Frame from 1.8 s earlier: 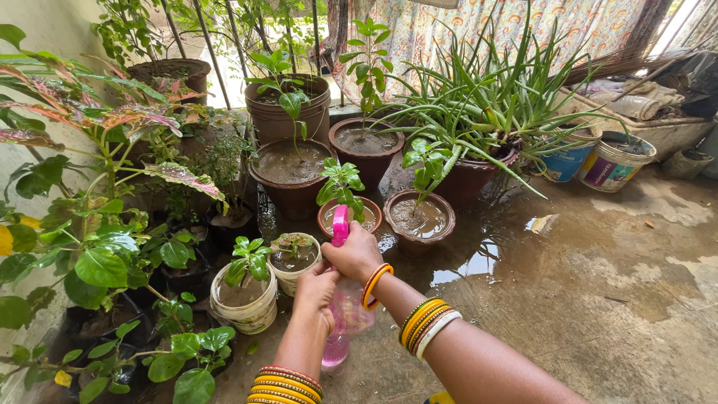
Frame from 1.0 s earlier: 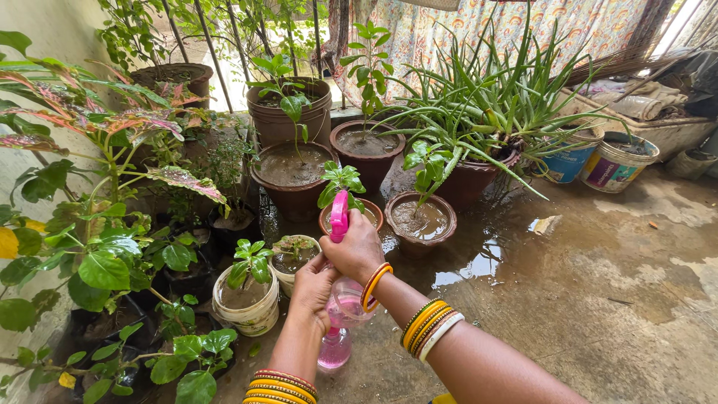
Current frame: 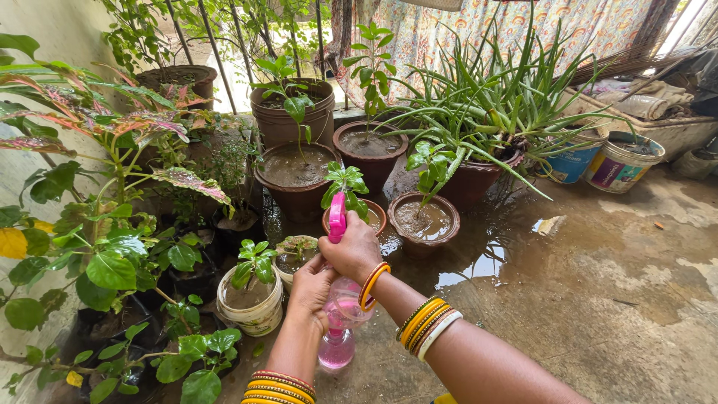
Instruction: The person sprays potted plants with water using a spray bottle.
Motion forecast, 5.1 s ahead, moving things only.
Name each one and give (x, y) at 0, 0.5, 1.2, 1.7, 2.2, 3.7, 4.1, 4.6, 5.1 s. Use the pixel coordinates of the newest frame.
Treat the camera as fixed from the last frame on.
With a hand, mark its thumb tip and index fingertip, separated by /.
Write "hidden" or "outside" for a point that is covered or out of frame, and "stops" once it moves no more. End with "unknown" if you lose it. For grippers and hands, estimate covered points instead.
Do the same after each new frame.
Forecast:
clear spray bottle with pink trigger: (347, 290) (341, 293) (332, 302) (320, 315) (311, 325) (285, 333) (290, 331) (304, 322) (312, 323)
left hand: (343, 261)/(340, 246) (338, 265)/(334, 247) (328, 274)/(323, 259) (317, 287)/(317, 278) (304, 287)/(305, 278) (271, 280)/(271, 268) (277, 281)/(278, 270) (301, 288)/(302, 278) (311, 293)/(313, 283)
right hand: (324, 240)/(342, 224) (317, 241)/(335, 223) (305, 251)/(325, 241) (294, 272)/(304, 267) (284, 284)/(297, 285) (254, 295)/(262, 295) (257, 293)/(264, 290) (277, 281)/(287, 278) (279, 281)/(298, 281)

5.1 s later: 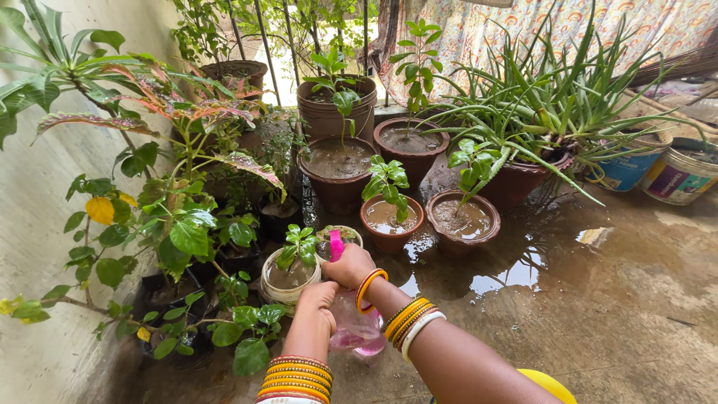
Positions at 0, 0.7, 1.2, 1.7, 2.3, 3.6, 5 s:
clear spray bottle with pink trigger: (349, 306) (391, 283) (427, 272) (461, 267) (453, 266) (425, 281) (353, 316)
left hand: (350, 278)/(351, 269) (392, 257)/(390, 240) (433, 245)/(428, 229) (464, 242)/(451, 221) (461, 239)/(449, 222) (435, 257)/(432, 250) (352, 285)/(350, 275)
right hand: (320, 264)/(337, 266) (374, 231)/(389, 214) (413, 216)/(430, 208) (453, 202)/(473, 198) (447, 205)/(466, 200) (406, 230)/(414, 225) (316, 268)/(322, 272)

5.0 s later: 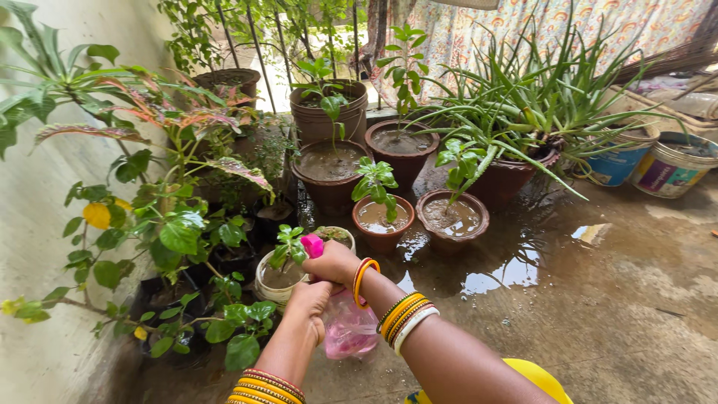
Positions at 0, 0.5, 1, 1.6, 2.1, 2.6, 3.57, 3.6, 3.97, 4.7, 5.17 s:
clear spray bottle with pink trigger: (344, 312) (333, 306) (319, 291) (318, 280) (321, 280) stops
left hand: (343, 282)/(341, 273) (328, 278)/(323, 270) (319, 261)/(316, 251) (321, 250)/(315, 237) (326, 250)/(317, 238) stops
right hand: (308, 266)/(314, 271) (294, 259)/(295, 260) (283, 238)/(286, 224) (288, 224)/(296, 208) (293, 224)/(300, 213) (293, 225)/(301, 217) (289, 228)/(296, 215) (289, 227)/(295, 214) (296, 227)/(302, 217) stops

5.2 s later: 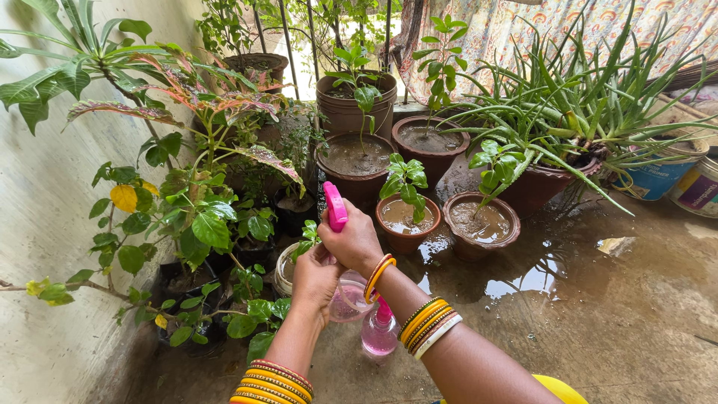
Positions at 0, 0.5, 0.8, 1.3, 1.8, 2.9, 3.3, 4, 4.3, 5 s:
clear spray bottle with pink trigger: (348, 284) (350, 285) (350, 285) (350, 285) (353, 284) (341, 295) (342, 294) (330, 300) (307, 316) (273, 347)
left hand: (354, 256)/(344, 239) (355, 255)/(348, 243) (356, 256)/(347, 241) (357, 256)/(348, 242) (361, 255)/(353, 240) (347, 265)/(347, 263) (345, 269)/(345, 265) (330, 272)/(331, 265) (304, 289)/(306, 282) (264, 322)/(270, 311)
right hand: (321, 225)/(327, 215) (322, 225)/(329, 216) (322, 225)/(328, 214) (322, 224)/(330, 214) (327, 225)/(336, 217) (322, 238)/(329, 240) (318, 242)/(325, 241) (302, 249)/(308, 250) (271, 265)/(286, 267) (233, 295)/(247, 293)

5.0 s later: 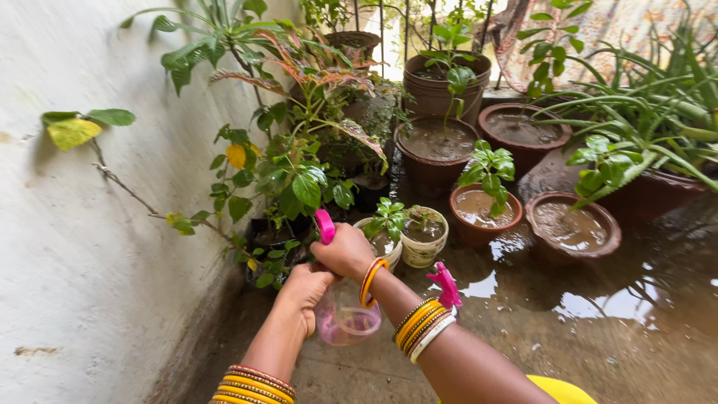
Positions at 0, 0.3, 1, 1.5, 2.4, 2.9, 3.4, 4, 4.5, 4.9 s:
clear spray bottle with pink trigger: (344, 299) (365, 290) (328, 178) (302, 159) (373, 155) (327, 127) (309, 138) (332, 166) (360, 178) (367, 184)
left hand: (340, 275)/(345, 267) (360, 264)/(364, 254) (325, 134)/(328, 127) (290, 117)/(298, 107) (369, 117)/(375, 109) (317, 73)/(328, 67) (296, 89)/(306, 81) (325, 129)/(330, 120) (359, 145)/(365, 136) (366, 145)/(371, 140)
right hand: (317, 246)/(328, 248) (335, 234)/(347, 236) (284, 107)/(308, 120) (253, 81)/(276, 93) (337, 80)/(348, 87) (283, 40)/(304, 62) (268, 53)/(293, 68) (298, 94)/(315, 106) (334, 103)/(350, 112) (337, 118)/(351, 125)

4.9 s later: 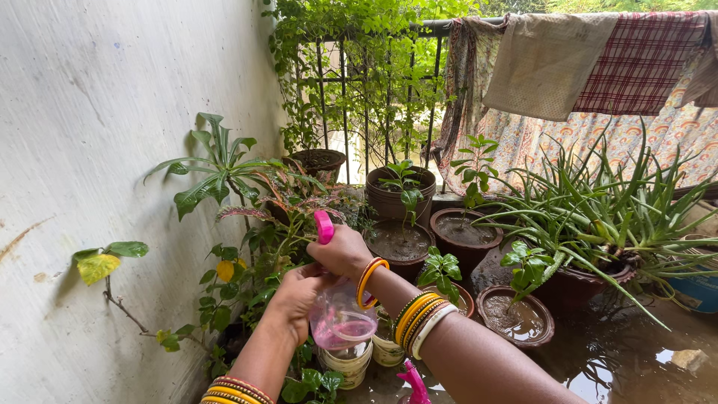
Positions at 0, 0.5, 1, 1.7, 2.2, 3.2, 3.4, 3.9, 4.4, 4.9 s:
clear spray bottle with pink trigger: (340, 302) (326, 313) (316, 313) (318, 310) (323, 311) stops
left hand: (338, 272)/(342, 266) (323, 283)/(330, 281) (317, 285)/(321, 278) (317, 280)/(323, 276) (322, 283)/(325, 277) stops
right hand: (313, 248)/(324, 251) (295, 263)/(309, 270) (288, 259)/(304, 266) (293, 254)/(305, 253) (296, 256)/(311, 256) (295, 250)/(308, 246) (298, 253)/(311, 252) stops

